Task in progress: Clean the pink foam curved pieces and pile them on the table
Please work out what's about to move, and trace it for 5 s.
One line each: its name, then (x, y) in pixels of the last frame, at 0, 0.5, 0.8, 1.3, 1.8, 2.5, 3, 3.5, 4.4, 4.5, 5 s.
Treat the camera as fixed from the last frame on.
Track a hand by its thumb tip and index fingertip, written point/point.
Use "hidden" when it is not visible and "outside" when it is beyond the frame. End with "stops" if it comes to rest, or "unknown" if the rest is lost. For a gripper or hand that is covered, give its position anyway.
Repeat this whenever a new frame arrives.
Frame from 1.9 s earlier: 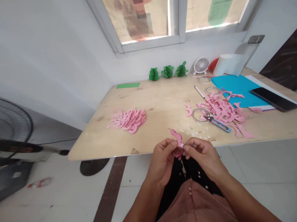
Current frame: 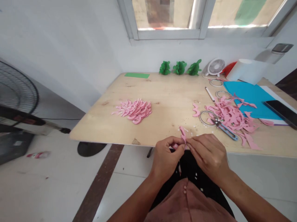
right hand: (190, 145)/(186, 143) (190, 144)/(185, 144) (190, 144)/(185, 145) (196, 141)/(192, 143) (196, 149)/(192, 142) (188, 144)/(186, 144) (188, 145)/(186, 146) (187, 147)/(186, 147) (184, 146)/(185, 147) stops

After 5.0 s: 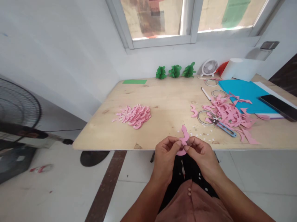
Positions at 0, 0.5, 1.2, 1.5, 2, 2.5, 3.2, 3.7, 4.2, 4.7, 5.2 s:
stack of pink foam curved pieces: (184, 141) (186, 145) (184, 144) (182, 138) (179, 135) (178, 134) (182, 136) (181, 138) (182, 139) (182, 140) (177, 141)
single pink foam curved piece: hidden hidden hidden hidden hidden hidden hidden hidden (116, 124) (117, 132) (147, 140)
left hand: (182, 142)/(183, 144) (185, 144)/(185, 147) (179, 143)/(180, 144) (176, 139)/(178, 141) (175, 133)/(178, 135) (176, 131)/(176, 134) (133, 124)/(134, 121) (114, 120)/(113, 117) (113, 125)/(112, 122) (112, 128)/(115, 129) (146, 131)/(152, 130)
right hand: (183, 145)/(184, 148) (187, 142)/(187, 145) (186, 142)/(185, 143) (183, 139)/(181, 140) (180, 132)/(179, 136) (180, 132)/(178, 135) (184, 133)/(183, 134) (183, 135)/(182, 136) (183, 136)/(182, 135) (183, 138)/(181, 139) (178, 136)/(176, 139)

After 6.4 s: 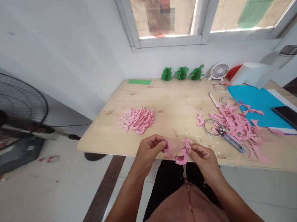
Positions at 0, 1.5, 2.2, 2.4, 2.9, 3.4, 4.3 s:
stack of pink foam curved pieces: (184, 153) (181, 163) (181, 166) (181, 166) (182, 164) (183, 162) (182, 161)
left hand: (169, 143)/(169, 144) (183, 150)/(179, 152) (183, 151)/(180, 147) (182, 152)/(180, 147) (182, 152)/(181, 148) (180, 151)/(180, 147) (179, 149)/(180, 146)
right hand: (186, 150)/(184, 152) (184, 158)/(179, 156) (184, 160)/(180, 161) (183, 160)/(181, 162) (184, 159)/(181, 160) (184, 158)/(181, 159) (183, 155)/(182, 155)

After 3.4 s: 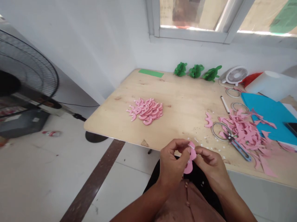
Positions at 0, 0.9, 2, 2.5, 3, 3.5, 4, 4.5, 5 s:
right hand: (191, 155)/(188, 156) (191, 153)/(188, 152) (195, 153)/(193, 147) stops

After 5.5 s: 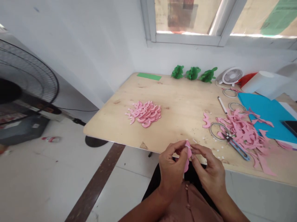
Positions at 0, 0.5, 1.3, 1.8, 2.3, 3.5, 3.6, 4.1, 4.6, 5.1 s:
stack of pink foam curved pieces: (188, 155) (188, 155) (188, 160) (189, 162) (187, 161) (186, 161) (187, 160) (191, 159) stops
left hand: (187, 149)/(188, 143) (188, 147)/(190, 146) (186, 148)/(188, 148) (184, 149)/(183, 142) (187, 149)/(188, 150) (185, 149)/(186, 149) (186, 149)/(187, 149) (188, 153)/(188, 149) (189, 162)/(189, 154) (189, 161)/(188, 155)
right hand: (193, 155)/(190, 148) (192, 155)/(188, 149) (193, 156)/(189, 150) (193, 157)/(192, 148) (192, 157)/(190, 149) (190, 156)/(187, 154) (190, 155)/(187, 158) (194, 153)/(192, 158) (195, 152)/(194, 158) (195, 154)/(191, 158)

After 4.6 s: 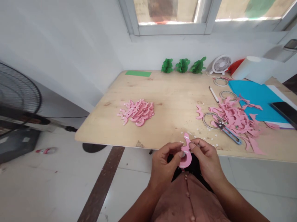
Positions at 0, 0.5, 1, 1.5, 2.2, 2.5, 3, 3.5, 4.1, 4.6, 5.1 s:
left hand: (183, 153)/(183, 146) (183, 153)/(182, 147) (183, 150)/(182, 149) (184, 153)/(184, 153) (183, 153)/(183, 154) (184, 151)/(184, 152) (184, 149)/(188, 146) (184, 146)/(189, 145) (183, 145)/(187, 147) (171, 132)/(175, 129) (184, 143)/(186, 142)
right hand: (189, 144)/(188, 149) (188, 146)/(185, 149) (187, 147)/(185, 150) (187, 147)/(185, 147) (187, 147)/(183, 148) (188, 146)/(184, 148) (188, 145)/(185, 147) (189, 148)/(187, 153) (188, 148)/(184, 150) (192, 142)/(188, 144) (195, 140)/(190, 140)

